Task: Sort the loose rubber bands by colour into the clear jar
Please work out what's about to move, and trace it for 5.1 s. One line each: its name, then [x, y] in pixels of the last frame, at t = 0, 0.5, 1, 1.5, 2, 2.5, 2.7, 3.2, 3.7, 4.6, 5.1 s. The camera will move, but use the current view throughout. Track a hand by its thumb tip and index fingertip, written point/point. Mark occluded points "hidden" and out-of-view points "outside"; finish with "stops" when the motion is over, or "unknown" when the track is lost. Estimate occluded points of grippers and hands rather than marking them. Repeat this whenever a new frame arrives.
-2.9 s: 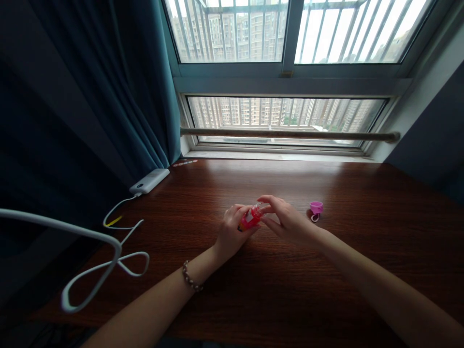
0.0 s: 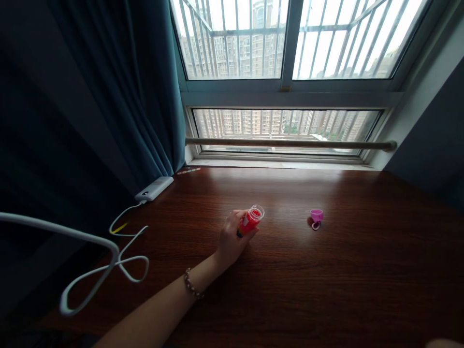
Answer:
clear jar of coloured rubber bands: [249, 221] [249, 222] [249, 222] [271, 212] [273, 208] [272, 209] [272, 210] [278, 214] [275, 212] stops
pink jar lid with loop: [316, 216] [316, 216] [316, 216] [315, 212] [293, 210] [293, 210] [292, 211] [297, 218] [292, 212] stops
left hand: [255, 228]/[251, 215] [255, 228]/[250, 213] [256, 227]/[253, 213] [276, 219]/[274, 203] [277, 213]/[277, 201] [278, 215]/[279, 203] [277, 216]/[279, 204] [280, 220]/[284, 209] [280, 218]/[281, 205] stops

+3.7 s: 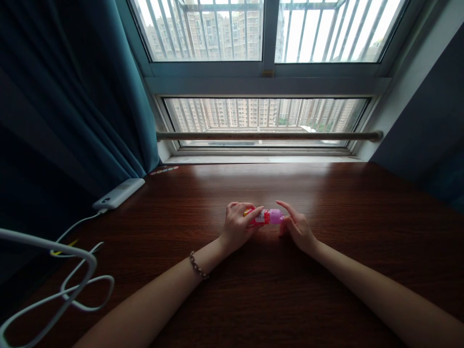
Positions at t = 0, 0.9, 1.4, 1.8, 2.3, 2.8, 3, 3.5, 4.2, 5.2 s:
clear jar of coloured rubber bands: [256, 217] [255, 215] [255, 215] [255, 215] [256, 216] [260, 222] [261, 222] [289, 188] [317, 188] [316, 188]
pink jar lid with loop: [275, 217] [274, 215] [273, 215] [273, 216] [274, 217] [253, 198] [259, 200] [293, 167] [322, 175] [322, 174]
left hand: [261, 223]/[262, 208] [261, 222]/[262, 207] [261, 222]/[262, 207] [262, 223]/[262, 208] [262, 224]/[261, 209] [254, 215]/[263, 207] [259, 218]/[267, 209] [259, 218]/[262, 204] [262, 222]/[265, 224] [262, 231]/[253, 240]
right hand: [282, 218]/[278, 203] [278, 220]/[283, 201] [277, 222]/[281, 201] [274, 223]/[273, 207] [273, 226]/[276, 206] [273, 228]/[269, 212] [270, 235]/[264, 218] [290, 203]/[286, 192] [321, 197]/[314, 187] [320, 212]/[322, 232]

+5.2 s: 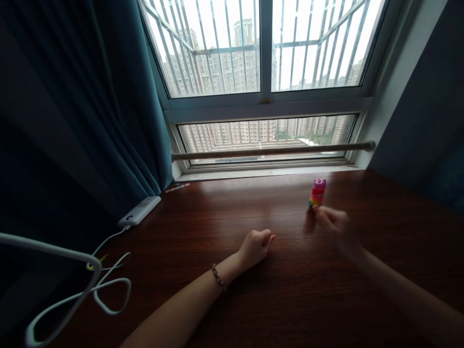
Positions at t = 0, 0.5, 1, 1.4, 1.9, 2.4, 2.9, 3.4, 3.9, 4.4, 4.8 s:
left hand: [272, 238]/[264, 247] [273, 240]/[264, 249] [277, 264]/[267, 270] [275, 274]/[267, 280] [275, 273]/[267, 279] [278, 283]/[279, 244] [292, 329]/[307, 292] [289, 309]/[302, 289] [287, 309]/[301, 287] [290, 308]/[299, 288] [290, 313]/[299, 288]

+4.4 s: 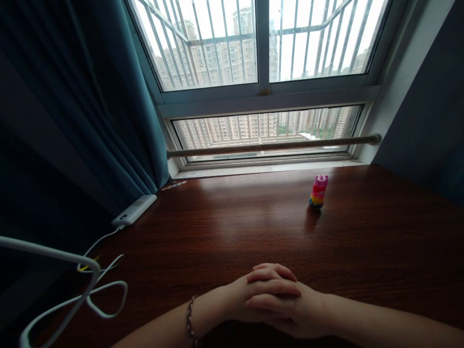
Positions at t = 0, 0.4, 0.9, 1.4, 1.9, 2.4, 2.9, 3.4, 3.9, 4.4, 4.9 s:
clear jar of coloured rubber bands: [318, 194] [318, 194] [318, 194] [318, 194] [318, 194] [318, 194] [318, 194] [318, 194] [318, 194] [274, 209] [261, 234]
pink jar lid with loop: [321, 180] [321, 180] [321, 180] [321, 180] [321, 180] [321, 180] [321, 180] [321, 180] [321, 180] [291, 191] [279, 216]
left hand: [286, 318]/[297, 295] [286, 323]/[296, 295] [286, 322]/[295, 296] [287, 323]/[298, 296] [286, 324]/[297, 296] [286, 322]/[298, 296] [287, 323]/[297, 296] [280, 307]/[292, 281] [272, 280]/[259, 290] [273, 229]/[265, 209] [273, 245]/[263, 239]
right hand: [269, 324]/[248, 308] [271, 323]/[248, 308] [270, 322]/[248, 308] [270, 323]/[247, 309] [270, 324]/[248, 308] [270, 323]/[248, 309] [270, 323]/[248, 308] [269, 316]/[251, 285] [313, 181]/[318, 165] [280, 196]/[288, 188] [266, 213]/[277, 224]

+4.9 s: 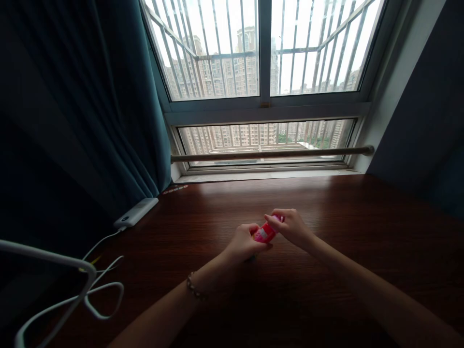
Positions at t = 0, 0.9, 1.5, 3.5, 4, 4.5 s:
clear jar of coloured rubber bands: [261, 237] [254, 242] [225, 240] [196, 215] stops
pink jar lid with loop: [278, 219] [277, 219] [281, 207] [238, 206] stops
left hand: [272, 247]/[263, 242] [265, 237]/[265, 233] [235, 214]/[247, 243] [200, 219]/[201, 209] [198, 219]/[199, 209] [203, 220]/[204, 210]
right hand: [266, 216]/[276, 227] [274, 231]/[268, 219] [276, 211]/[271, 203] unknown

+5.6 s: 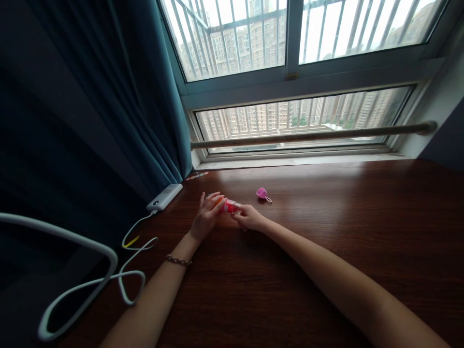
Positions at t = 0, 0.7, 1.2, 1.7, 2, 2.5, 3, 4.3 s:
clear jar of coloured rubber bands: [223, 205] [229, 206] [232, 210] [225, 204] [225, 204] [227, 205] [234, 209] [234, 209]
bunch of red rubber bands: hidden hidden hidden [253, 212] [252, 214] [250, 223] stops
left hand: [222, 209]/[228, 201] [228, 211]/[232, 200] [231, 214]/[236, 204] [224, 208]/[227, 199] [223, 209]/[230, 199] [227, 210]/[232, 199] [233, 216]/[240, 206] [230, 213]/[237, 203]
right hand: [232, 217]/[231, 218] [234, 213]/[237, 213] [241, 217]/[244, 219] [250, 214]/[250, 211] [248, 216]/[250, 207] [246, 214]/[245, 207] [240, 228]/[235, 215] [247, 221]/[248, 216]

